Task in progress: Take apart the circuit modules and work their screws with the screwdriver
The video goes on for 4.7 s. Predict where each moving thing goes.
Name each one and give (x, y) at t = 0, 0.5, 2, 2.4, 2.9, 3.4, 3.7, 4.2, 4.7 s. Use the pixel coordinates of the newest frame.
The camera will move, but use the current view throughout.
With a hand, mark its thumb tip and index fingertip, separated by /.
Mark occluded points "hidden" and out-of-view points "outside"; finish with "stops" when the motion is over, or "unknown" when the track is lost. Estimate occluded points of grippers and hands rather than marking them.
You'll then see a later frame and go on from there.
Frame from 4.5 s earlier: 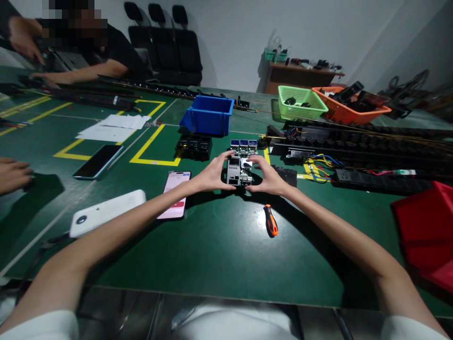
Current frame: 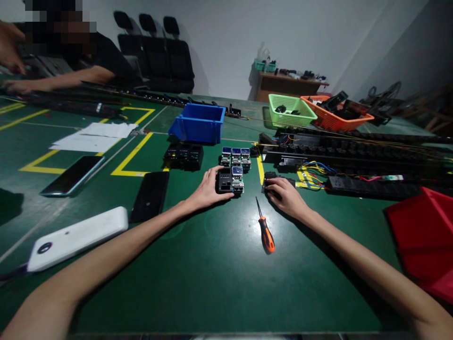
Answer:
black plastic module housing: (224, 180) (225, 181) (225, 179) (225, 180) (221, 172) (220, 176) stops
left hand: (232, 195)/(225, 168) (232, 196)/(225, 168) (231, 194)/(223, 167) (231, 196)/(224, 166) (222, 181)/(213, 159) (221, 171)/(225, 174) (219, 170)/(229, 170) (220, 171)/(229, 170) (216, 168)/(228, 168)
right hand: (270, 194)/(265, 190) (252, 186)/(249, 175) (236, 193)/(240, 168) (237, 195)/(241, 167) (238, 192)/(248, 165) (234, 190)/(244, 160) (234, 190)/(243, 159) (237, 195)/(239, 162) (241, 188)/(250, 156)

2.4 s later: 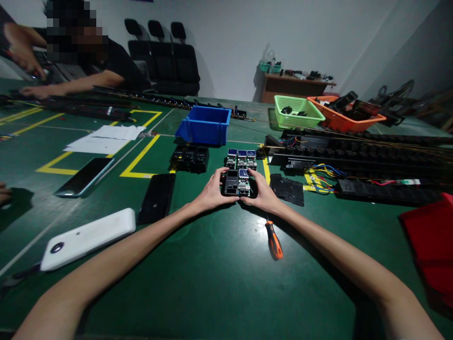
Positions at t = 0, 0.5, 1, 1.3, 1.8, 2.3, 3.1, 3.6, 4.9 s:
black plastic module housing: (231, 183) (228, 175) (227, 179) (227, 180) (227, 179) (226, 178) stops
left hand: (238, 199)/(230, 169) (229, 185)/(220, 162) (227, 174)/(232, 177) (225, 173)/(235, 173) (227, 174)/(235, 173) (222, 171)/(234, 171) (223, 168)/(234, 168) (225, 171)/(235, 172) (226, 171)/(234, 173)
right hand: (243, 199)/(247, 170) (244, 196)/(255, 168) (241, 193)/(251, 163) (241, 194)/(250, 163) (243, 198)/(246, 165) (248, 192)/(257, 159) (246, 192)/(253, 164) stops

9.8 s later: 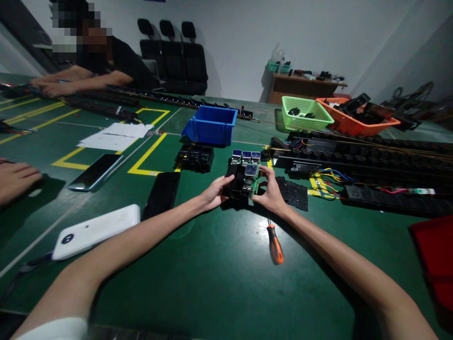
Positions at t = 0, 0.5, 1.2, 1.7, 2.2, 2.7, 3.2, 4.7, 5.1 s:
right hand: (249, 195)/(259, 166) (248, 197)/(249, 167) (248, 199)/(255, 167) (247, 200)/(253, 168) stops

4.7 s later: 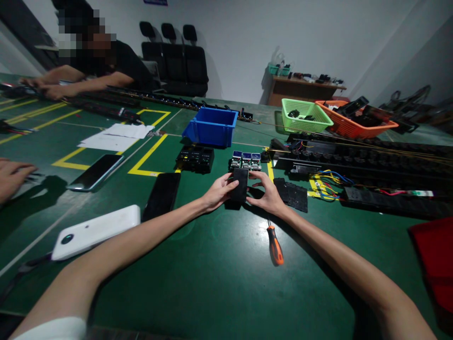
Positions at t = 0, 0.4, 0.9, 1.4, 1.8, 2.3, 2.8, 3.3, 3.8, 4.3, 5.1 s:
left hand: (239, 182)/(243, 173) (239, 183)/(242, 171) (242, 189)/(242, 176) (244, 191)/(242, 177) (244, 191)/(243, 179) (245, 188)/(245, 179) (244, 186)/(247, 180) (246, 188)/(248, 181) (245, 187)/(248, 180) (244, 186)/(246, 178) (246, 190)/(238, 164)
right hand: (247, 198)/(249, 173) (247, 196)/(251, 172) (250, 189)/(248, 175) (247, 190)/(248, 181) (248, 189)/(247, 183) (251, 184)/(251, 180) (251, 183)/(249, 181) (253, 182)/(251, 178) (251, 186)/(250, 177) (250, 186)/(249, 175) (248, 190)/(249, 175)

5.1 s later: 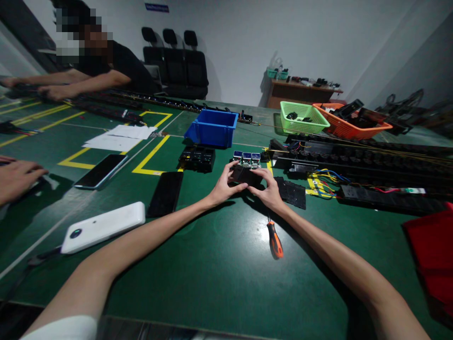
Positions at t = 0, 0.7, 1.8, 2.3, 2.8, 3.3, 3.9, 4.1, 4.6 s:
left hand: (247, 187)/(239, 162) (244, 182)/(237, 173) (240, 176)/(242, 171) (242, 177)/(242, 171) (242, 180)/(243, 171) (245, 187)/(242, 172) stops
right hand: (248, 187)/(250, 172) (251, 181)/(253, 166) (254, 178)/(253, 174) (256, 176)/(254, 173) (255, 176)/(254, 174) (256, 176)/(254, 174) (276, 181)/(285, 179) (273, 183)/(284, 180) (271, 187)/(281, 180)

